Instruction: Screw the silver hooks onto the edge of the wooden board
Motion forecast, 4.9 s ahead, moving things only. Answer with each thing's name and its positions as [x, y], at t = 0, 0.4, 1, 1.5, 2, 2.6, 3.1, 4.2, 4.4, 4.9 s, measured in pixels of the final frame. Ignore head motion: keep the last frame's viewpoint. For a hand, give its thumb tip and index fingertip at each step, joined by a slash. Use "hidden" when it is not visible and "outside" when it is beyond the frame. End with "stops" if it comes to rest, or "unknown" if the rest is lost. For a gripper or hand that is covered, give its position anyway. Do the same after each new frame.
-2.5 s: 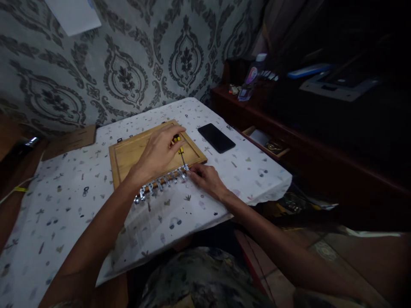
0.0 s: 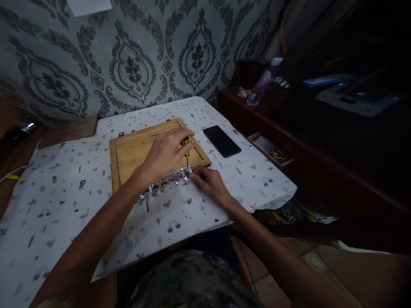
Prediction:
left hand: [190, 144]/[196, 138] [191, 143]/[197, 139] [192, 145]/[193, 141] [191, 146]/[191, 140] [191, 144]/[196, 138] [189, 145]/[193, 136] [187, 144]/[192, 138] [192, 149]/[197, 142] [190, 148]/[196, 140] [193, 148]/[195, 146]

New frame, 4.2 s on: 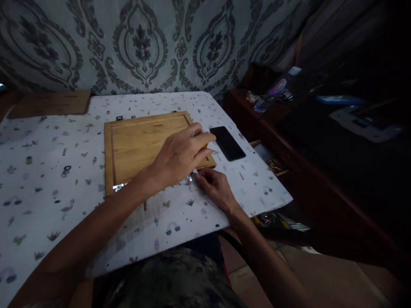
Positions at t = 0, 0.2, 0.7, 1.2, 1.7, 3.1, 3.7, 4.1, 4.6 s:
yellow and black screwdriver: [201, 148] [202, 148] [202, 149] [204, 149] [206, 149] [207, 149] [210, 151] [209, 155] [216, 153]
left hand: [208, 148]/[214, 142] [207, 147]/[214, 139] [210, 147]/[212, 146] [210, 147]/[216, 141] [209, 147]/[215, 146] [212, 149]/[214, 147] [211, 153]/[220, 150] [208, 158]/[213, 150] [217, 156]/[217, 149]
right hand: [195, 173]/[199, 183] [195, 174]/[199, 182] [193, 174]/[198, 182] [193, 174]/[197, 182] [193, 175]/[197, 182] [195, 175]/[198, 182] [195, 178]/[196, 182] [196, 177]/[193, 181] [200, 180]/[193, 182]

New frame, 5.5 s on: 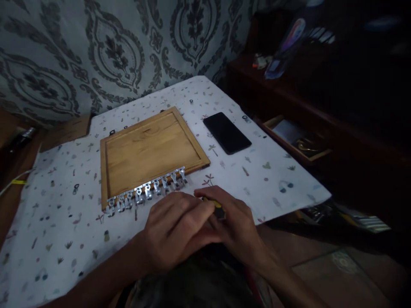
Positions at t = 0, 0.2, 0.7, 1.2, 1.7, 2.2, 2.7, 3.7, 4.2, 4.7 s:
yellow and black screwdriver: [211, 204] [228, 179] [220, 137] [223, 147] [219, 152] [212, 154] [208, 154] [180, 155] [176, 166] [164, 174]
right hand: [205, 204]/[195, 194] [211, 179]/[204, 181] [217, 127]/[203, 138] [221, 140]/[205, 152] [215, 146]/[202, 157] [206, 149]/[196, 159] [202, 151]/[193, 158] [169, 158]/[179, 163] [166, 172]/[170, 173] unknown

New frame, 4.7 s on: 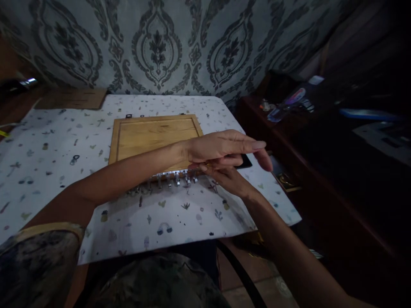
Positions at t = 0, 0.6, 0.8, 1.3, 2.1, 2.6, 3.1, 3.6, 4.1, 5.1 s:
yellow and black screwdriver: [205, 165] hidden hidden hidden hidden [194, 167] [194, 164] [193, 165] [195, 163] hidden
left hand: [286, 145]/[267, 174] [252, 131]/[245, 150] [230, 165]/[232, 162] [199, 156]/[207, 166] [202, 160]/[216, 161] [206, 149]/[219, 156] [212, 156]/[216, 152] [211, 152]/[213, 152] [205, 160]/[208, 152] [196, 157]/[215, 151]

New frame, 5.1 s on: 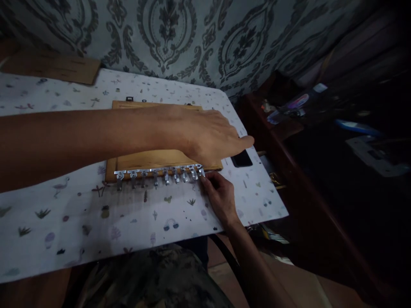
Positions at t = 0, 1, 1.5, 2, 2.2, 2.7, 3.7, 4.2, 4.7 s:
yellow and black screwdriver: hidden [214, 157] [212, 157] [211, 157] [210, 158] [213, 155] [219, 149] stops
left hand: [215, 155]/[233, 150] [227, 158]/[220, 146] [223, 156]/[216, 147] [227, 159]/[217, 146] [222, 152]/[225, 144] [216, 156]/[228, 143] [227, 153]/[223, 142] [224, 153]/[221, 146] [229, 155]/[222, 144]
right hand: [202, 176]/[201, 182] [201, 176]/[201, 182] [201, 175]/[202, 163] [200, 175]/[202, 165] stops

